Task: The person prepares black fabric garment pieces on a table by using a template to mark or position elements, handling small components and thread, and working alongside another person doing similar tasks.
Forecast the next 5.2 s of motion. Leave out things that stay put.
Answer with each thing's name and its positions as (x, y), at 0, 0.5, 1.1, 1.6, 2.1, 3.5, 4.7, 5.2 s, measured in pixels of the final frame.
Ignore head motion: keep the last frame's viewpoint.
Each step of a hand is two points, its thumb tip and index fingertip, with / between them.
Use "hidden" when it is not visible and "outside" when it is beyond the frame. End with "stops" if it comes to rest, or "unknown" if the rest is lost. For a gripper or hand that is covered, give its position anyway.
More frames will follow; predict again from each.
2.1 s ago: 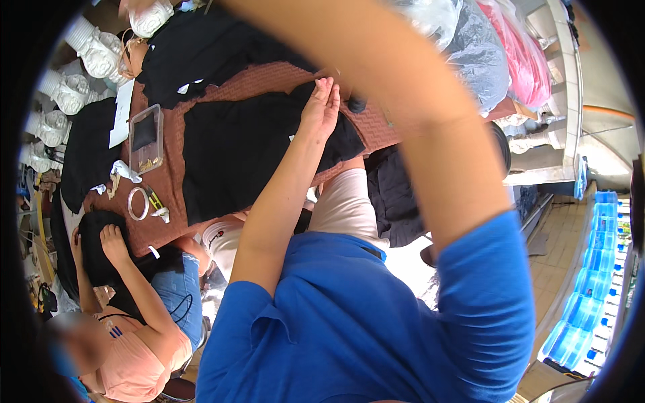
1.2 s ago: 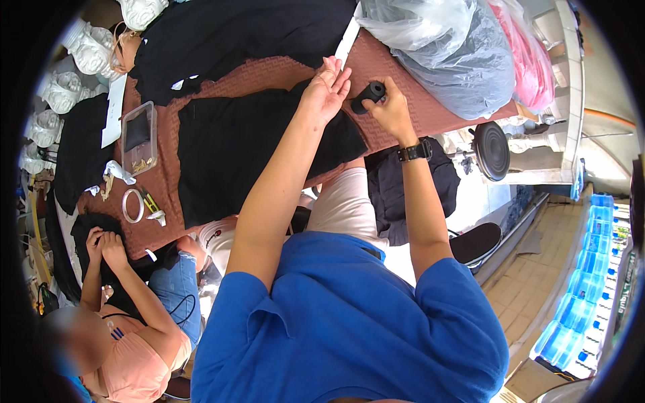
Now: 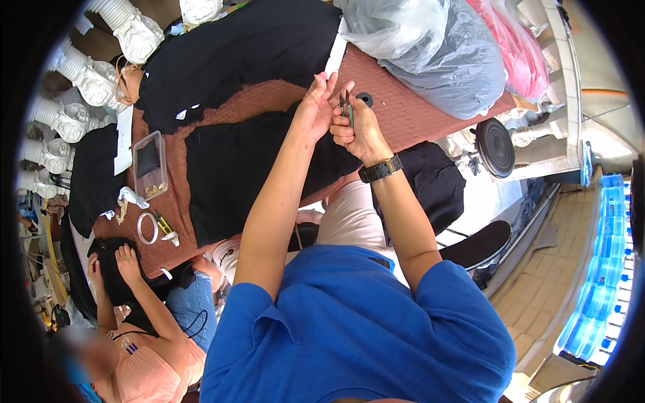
black thread spool: (364, 101) (364, 101) (361, 104) (359, 107) (354, 50) (342, 60) stops
green thread snips: (347, 109) (348, 103) (351, 104) hidden hidden hidden (363, 122) (363, 122)
left hand: (316, 75)/(327, 75) (321, 75)/(333, 76) (324, 75)/(334, 76) (283, 172)/(279, 169) (217, 166)/(217, 168) unknown
right hand: (351, 93)/(339, 112) (353, 87)/(344, 106) (353, 86)/(346, 104) (353, 104)/(373, 97) (343, 48)/(364, 50) (332, 108)/(333, 121) (269, 190)/(262, 184) (261, 185)/(258, 181)

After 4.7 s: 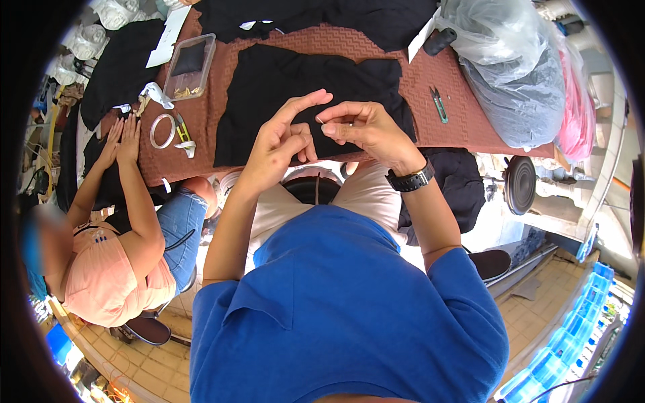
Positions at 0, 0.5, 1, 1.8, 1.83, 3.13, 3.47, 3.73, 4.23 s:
sewing needle with thread: hidden (315, 116) (322, 106) (318, 110) (318, 110) (334, 111) hidden hidden hidden
left hand: (305, 138)/(324, 94) (310, 124)/(305, 108) (303, 122)/(301, 117) (315, 122)/(316, 117) (312, 119)/(314, 116) (320, 116)/(325, 113) (324, 113)/(325, 104) (318, 106)/(317, 102) (315, 111)/(313, 108)
right hand: (327, 129)/(318, 120) (319, 121)/(315, 116) (325, 112)/(322, 109) (323, 115)/(322, 112) (325, 115)/(324, 111) (334, 118)/(335, 116) (329, 115)/(330, 109) (324, 110)/(324, 106) (326, 113)/(320, 102)

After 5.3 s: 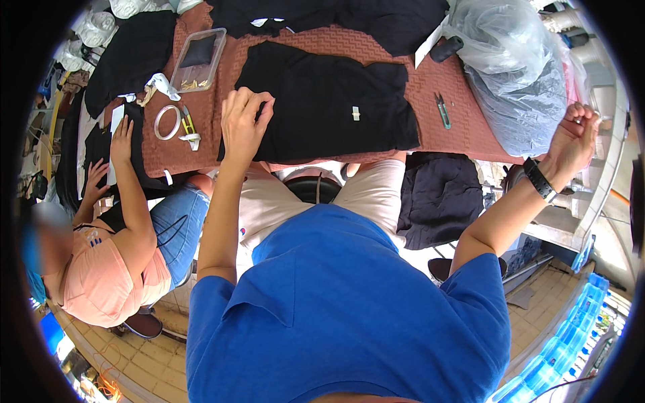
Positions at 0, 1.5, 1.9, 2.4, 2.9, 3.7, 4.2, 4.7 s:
black garment with small taped ornament: (321, 106) (321, 106) (321, 106) (317, 111) (319, 91) (311, 88) (324, 96) (332, 106)
left hand: (270, 105)/(268, 101) (290, 157)/(293, 153) (320, 83)/(318, 73) (330, 81)/(320, 76) (317, 55)/(319, 36) (309, 61)/(329, 42) (320, 87)/(347, 26) (333, 97)/(354, 41)
right hand: (598, 122)/(589, 115) (623, 207)/(621, 207) (445, 87)/(440, 85) (382, 78)/(382, 76) (397, 32)/(397, 33) (402, 57)/(400, 56) (353, 91)/(342, 84) (350, 98)/(329, 91)

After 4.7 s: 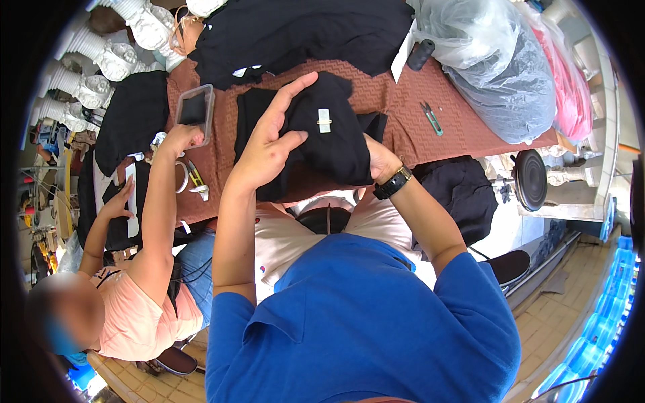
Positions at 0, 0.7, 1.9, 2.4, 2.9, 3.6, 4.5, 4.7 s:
left hand: (310, 138)/(318, 80) (308, 139)/(316, 119) (324, 150)/(311, 117) (325, 152)/(315, 117) (311, 142)/(298, 113) (291, 144)/(277, 115) (288, 142)/(272, 108) (289, 143)/(272, 107)
right hand: (334, 131)/(315, 128) (339, 140)/(327, 138) (340, 154)/(328, 142) (341, 155)/(329, 143) (363, 120)/(369, 107) (364, 136)/(362, 127) (358, 141)/(361, 137) (358, 142)/(362, 139)

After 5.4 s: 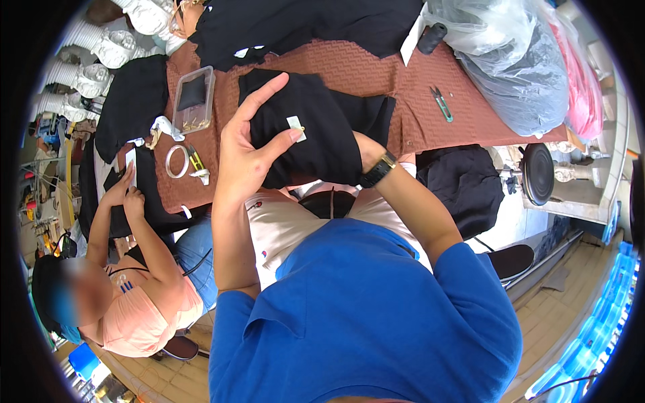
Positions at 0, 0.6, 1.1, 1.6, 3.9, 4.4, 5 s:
left hand: (299, 134)/(289, 80) (309, 130)/(297, 83) (307, 129)/(292, 86) (309, 131)/(294, 87) (295, 121)/(278, 88) (292, 122)/(275, 91) (306, 123)/(290, 86)
right hand: (312, 125)/(296, 126) (327, 132)/(314, 121) (331, 132)/(319, 124) (330, 132)/(318, 125) unknown

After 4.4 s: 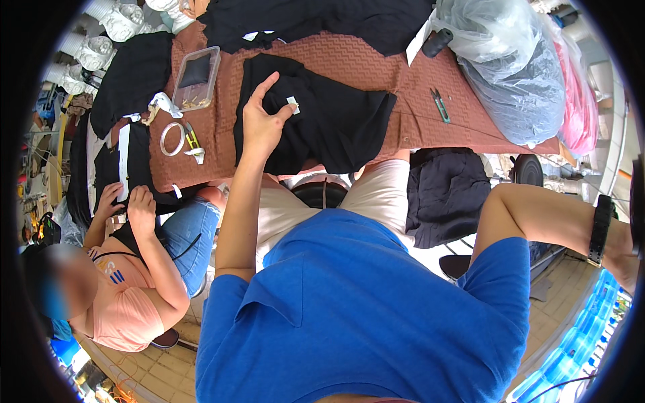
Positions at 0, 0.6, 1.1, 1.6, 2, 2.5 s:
left hand: (294, 108)/(280, 75) (310, 108)/(297, 71) (313, 110)/(296, 71) unknown

